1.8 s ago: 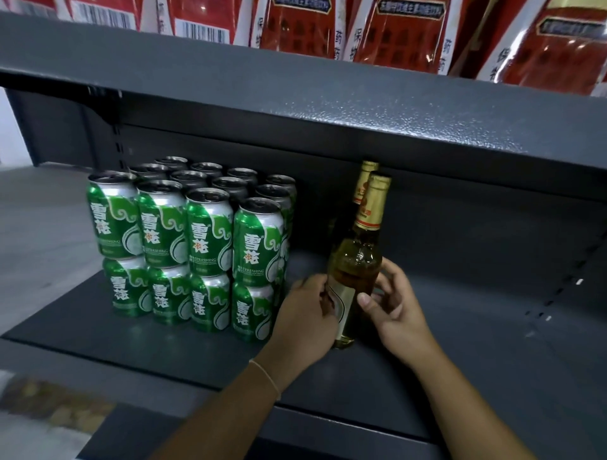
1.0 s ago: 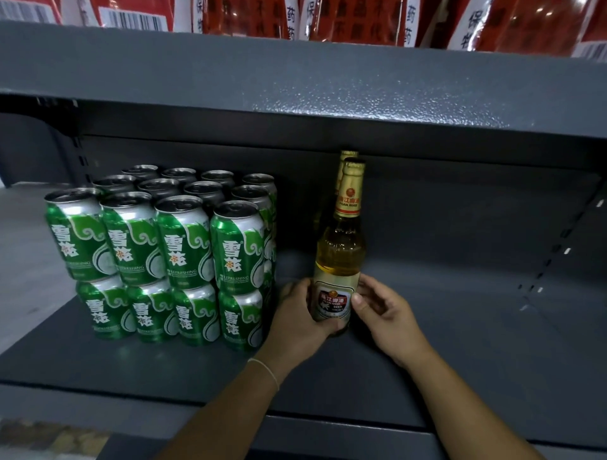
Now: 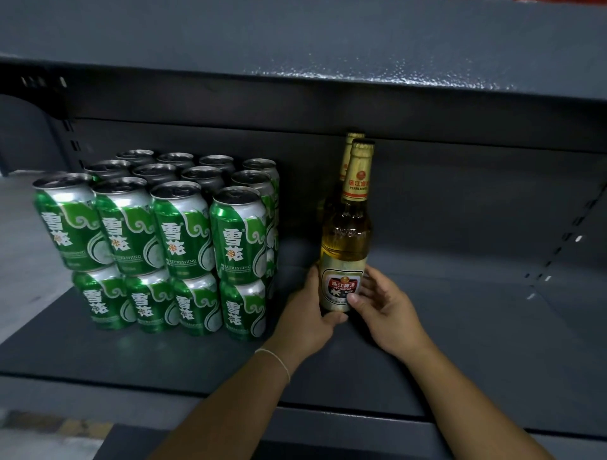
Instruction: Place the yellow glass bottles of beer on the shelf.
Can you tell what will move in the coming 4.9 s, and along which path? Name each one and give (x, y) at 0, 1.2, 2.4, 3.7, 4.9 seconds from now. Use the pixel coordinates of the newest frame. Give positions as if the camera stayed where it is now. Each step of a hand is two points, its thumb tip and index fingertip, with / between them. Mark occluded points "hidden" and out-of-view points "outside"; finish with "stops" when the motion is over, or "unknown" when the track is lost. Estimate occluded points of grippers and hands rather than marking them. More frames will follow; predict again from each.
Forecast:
yellow glass beer bottle: (346, 232) (354, 173) stops
yellow glass beer bottle: hidden outside outside (535, 263) (347, 274)
left hand: (348, 314)/(324, 263) (415, 279)/(417, 256) outside (502, 317)/(477, 276) (354, 343)/(329, 284)
right hand: (351, 299)/(356, 266) (455, 267)/(451, 255) outside (493, 279)/(521, 238) (308, 284)/(364, 252)

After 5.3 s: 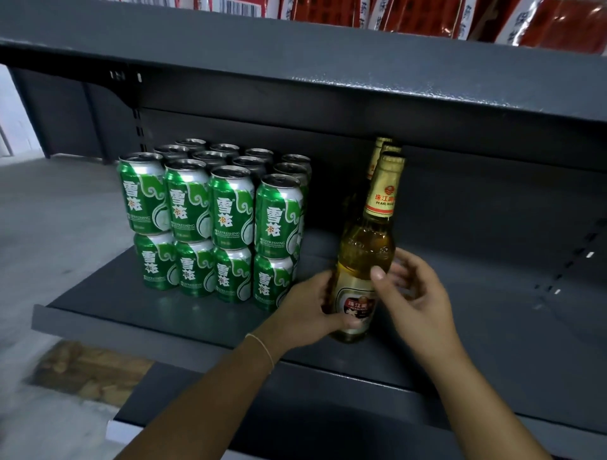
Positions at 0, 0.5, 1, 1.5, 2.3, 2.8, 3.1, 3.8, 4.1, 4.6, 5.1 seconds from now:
left hand: (358, 325)/(350, 281) (353, 323)/(351, 278) (354, 319)/(350, 282) (358, 317)/(350, 280) (358, 317)/(351, 278) (391, 278)/(395, 275) (530, 282)/(527, 263) outside outside outside outside
right hand: (373, 279)/(386, 254) (367, 314)/(371, 287) (369, 314)/(375, 287) (370, 314)/(375, 287) (369, 314)/(375, 286) (415, 297)/(410, 275) (534, 300)/(534, 280) outside outside outside outside

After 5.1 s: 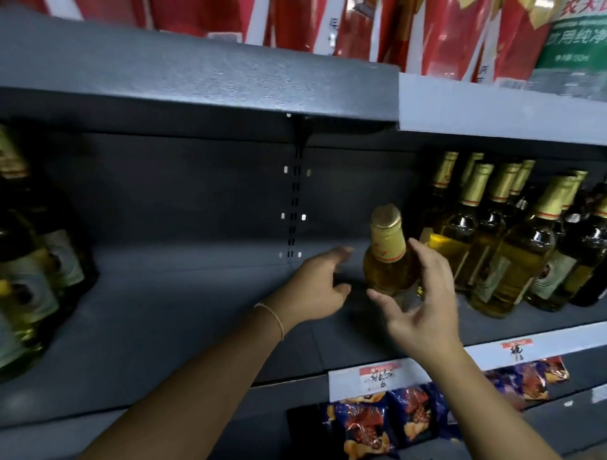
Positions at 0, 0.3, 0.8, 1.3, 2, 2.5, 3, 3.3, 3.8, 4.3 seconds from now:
yellow glass beer bottle: (392, 264) (277, 263) (135, 256) (110, 242) (103, 227) (115, 222) (115, 218) (116, 217) (113, 215) (111, 216)
left hand: (349, 285)/(351, 247) (253, 286)/(260, 252) (133, 314)/(135, 266) (110, 319)/(106, 283) (116, 287)/(97, 273) (118, 285)/(104, 269) (112, 296)/(90, 262) (112, 300)/(92, 261) stops
right hand: (371, 291)/(407, 243) (264, 294)/(289, 234) (110, 294)/(127, 220) (105, 276)/(107, 222) (101, 254)/(95, 221) (132, 273)/(138, 254) (130, 269)/(137, 250) (137, 271)/(135, 250) (138, 274)/(124, 247) (133, 275)/(123, 249)

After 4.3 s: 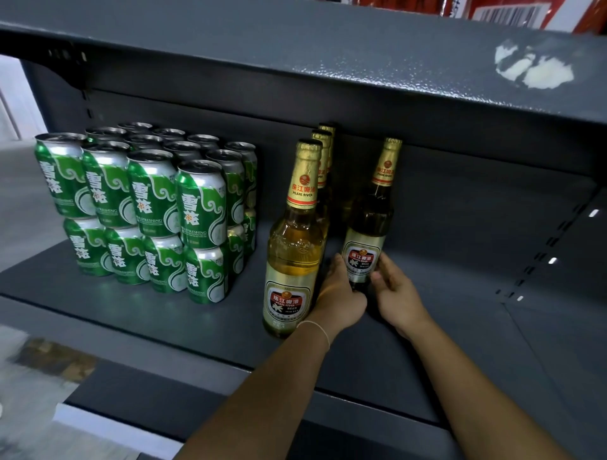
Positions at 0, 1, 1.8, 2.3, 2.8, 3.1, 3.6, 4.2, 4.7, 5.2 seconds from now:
yellow glass beer bottle: outside outside outside outside outside outside (480, 283) (389, 259) (372, 251) (373, 249)
left hand: (357, 295)/(336, 253) outside/(605, 268) outside outside outside/(602, 325) (562, 372)/(540, 325) (467, 350)/(433, 294) (382, 319)/(359, 283) (363, 305)/(337, 258) (376, 316)/(336, 268)
right hand: (372, 276)/(369, 249) outside outside outside outside (555, 328)/(597, 293) (430, 298)/(473, 268) (355, 273)/(408, 234) (369, 264)/(394, 243) (364, 265)/(393, 240)

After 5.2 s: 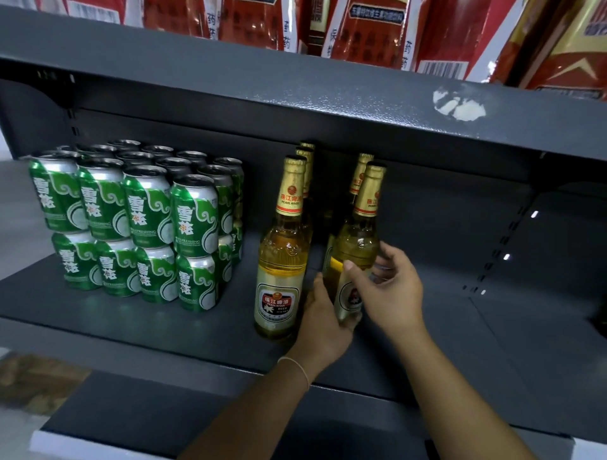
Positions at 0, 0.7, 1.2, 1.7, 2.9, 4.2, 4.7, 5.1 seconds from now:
yellow glass beer bottle: (347, 207) (347, 207) (363, 161) (352, 175) (360, 160) stops
yellow glass beer bottle: (354, 249) (349, 245) (348, 244) (346, 244) (343, 242) stops
left hand: (359, 313)/(321, 271) (354, 311)/(316, 271) (344, 310)/(318, 274) (345, 308)/(312, 267) (339, 305)/(309, 268) (559, 288)/(560, 288) outside outside
right hand: (347, 265)/(371, 243) (343, 282)/(357, 262) (352, 269)/(360, 251) (351, 275)/(346, 258) (344, 293)/(350, 262) (592, 304)/(591, 286) outside outside

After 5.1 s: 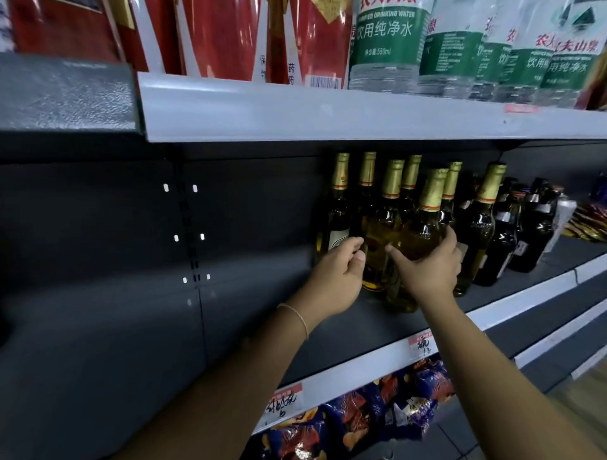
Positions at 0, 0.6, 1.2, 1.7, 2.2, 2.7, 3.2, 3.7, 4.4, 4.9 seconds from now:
yellow glass beer bottle: (419, 243) (387, 255) (204, 270) (20, 312) outside outside outside outside outside outside
left hand: (360, 251)/(362, 235) (316, 266)/(319, 245) (138, 328)/(157, 280) outside outside outside outside outside outside outside
right hand: (387, 245)/(446, 228) (355, 271)/(399, 237) (170, 318)/(190, 254) outside outside outside outside outside outside outside

